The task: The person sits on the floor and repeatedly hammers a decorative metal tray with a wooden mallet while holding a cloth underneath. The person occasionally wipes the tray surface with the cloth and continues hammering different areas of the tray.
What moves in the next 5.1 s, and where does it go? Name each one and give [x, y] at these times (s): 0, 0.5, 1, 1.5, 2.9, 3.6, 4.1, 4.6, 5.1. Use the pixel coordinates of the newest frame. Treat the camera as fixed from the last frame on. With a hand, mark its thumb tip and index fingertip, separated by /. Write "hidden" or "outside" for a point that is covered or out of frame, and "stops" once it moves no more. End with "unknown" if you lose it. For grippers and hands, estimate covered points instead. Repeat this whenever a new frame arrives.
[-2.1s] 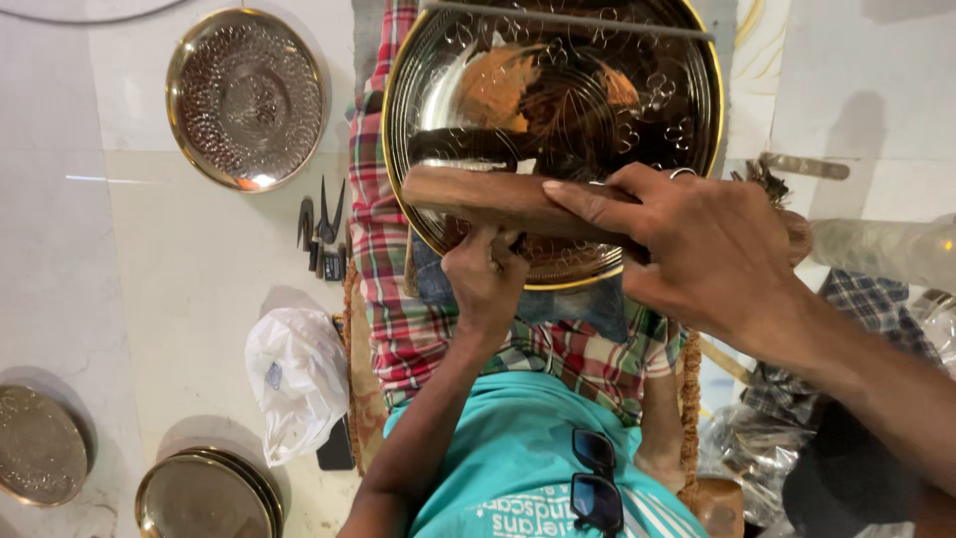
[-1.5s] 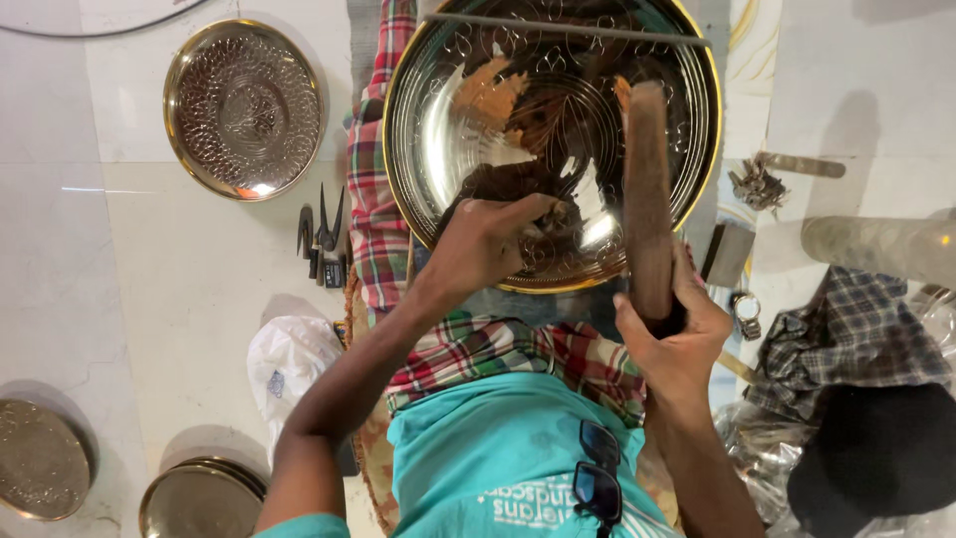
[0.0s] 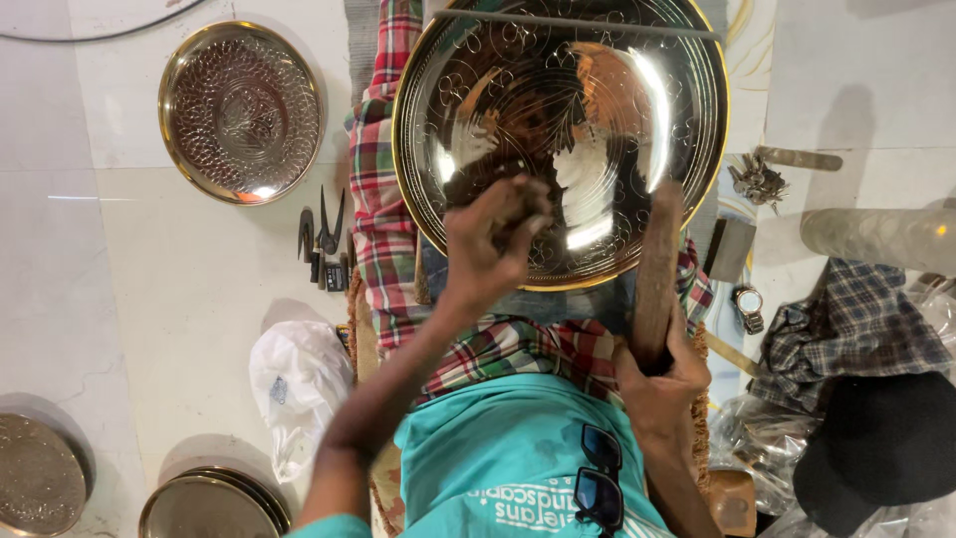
wooden mallet stick: [656, 281] [557, 172] [552, 184] [641, 228] [611, 209] [538, 164] [569, 203] [520, 187] [591, 166]
small metal engraving punch: [521, 211] [514, 218] [521, 237] [541, 246] [530, 233] [505, 238] [502, 257] [508, 249] [522, 247]
left hand: [532, 213]/[547, 199] [510, 245]/[519, 208] [515, 254]/[529, 211] [521, 251]/[568, 223] [510, 238]/[542, 210] [500, 258]/[498, 211] [499, 263]/[496, 229] [506, 263]/[509, 226] [515, 260]/[535, 217]
right hand: [621, 342]/[668, 290] [626, 244]/[611, 169] [634, 236]/[580, 173] [649, 301]/[680, 240] [661, 269]/[674, 201] [645, 219]/[568, 154] [613, 233]/[543, 176] [614, 235]/[539, 180] [662, 257]/[628, 175]

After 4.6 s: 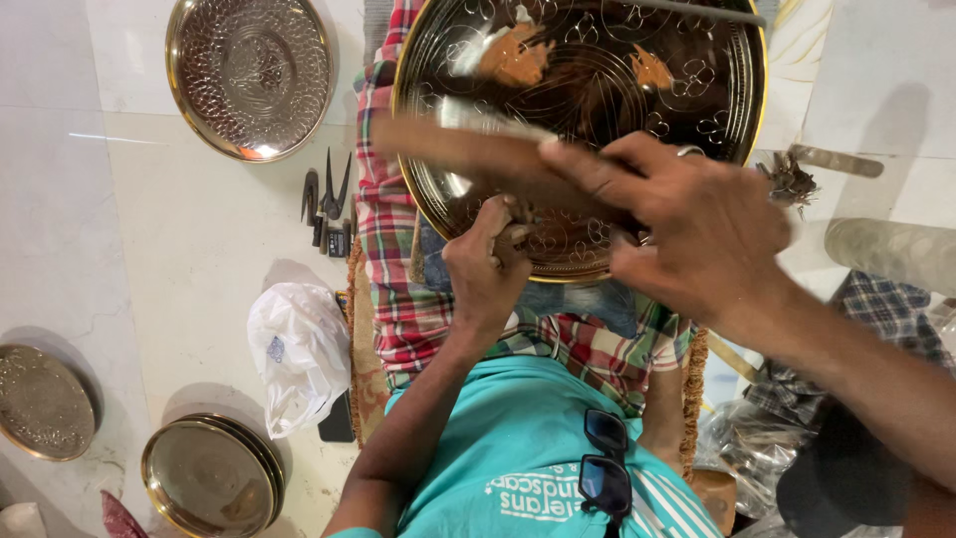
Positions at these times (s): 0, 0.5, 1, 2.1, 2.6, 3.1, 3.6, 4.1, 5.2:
wooden mallet stick: [530, 169] [609, 152] [639, 253] [611, 195] [555, 183] [532, 172] [531, 175] [562, 192] [616, 234]
small metal engraving punch: [514, 232] [528, 230] [549, 239] [526, 215] [508, 234] [499, 223] [507, 229] [509, 246] [544, 242]
left hand: [511, 245]/[517, 207] [520, 244]/[545, 201] [555, 254]/[591, 229] [507, 233]/[529, 186] [508, 246]/[518, 206] [494, 226]/[496, 205] [508, 242]/[492, 207] [508, 249]/[497, 223] [529, 242]/[582, 223]
right hand: [624, 228]/[550, 164] [672, 256]/[646, 165] [642, 327]/[684, 267] [642, 281]/[663, 208] [636, 222]/[581, 138] [612, 222]/[549, 162] [606, 223]/[536, 149] [553, 250]/[497, 180] [649, 309]/[672, 236]

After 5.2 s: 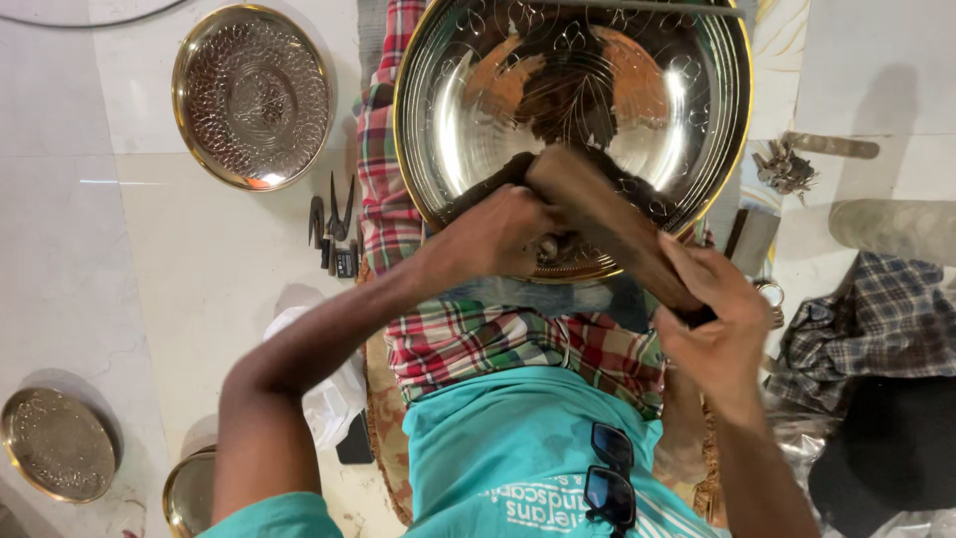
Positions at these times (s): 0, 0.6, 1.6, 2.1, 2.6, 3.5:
wooden mallet stick: [618, 233] [640, 299] [572, 201] [556, 191] [676, 285] [645, 300]
small metal engraving punch: [548, 247] [562, 257] [518, 249] [506, 241] [555, 253] [564, 260]
left hand: [533, 249]/[584, 225] [566, 259]/[590, 255] [516, 254]/[514, 216] [511, 239]/[509, 225] [551, 246]/[607, 236] [568, 263]/[602, 271]
right hand: [658, 305]/[674, 230] [622, 356]/[663, 308] [659, 220]/[571, 160] [645, 225]/[581, 172] [632, 343]/[687, 296] [623, 354]/[664, 323]

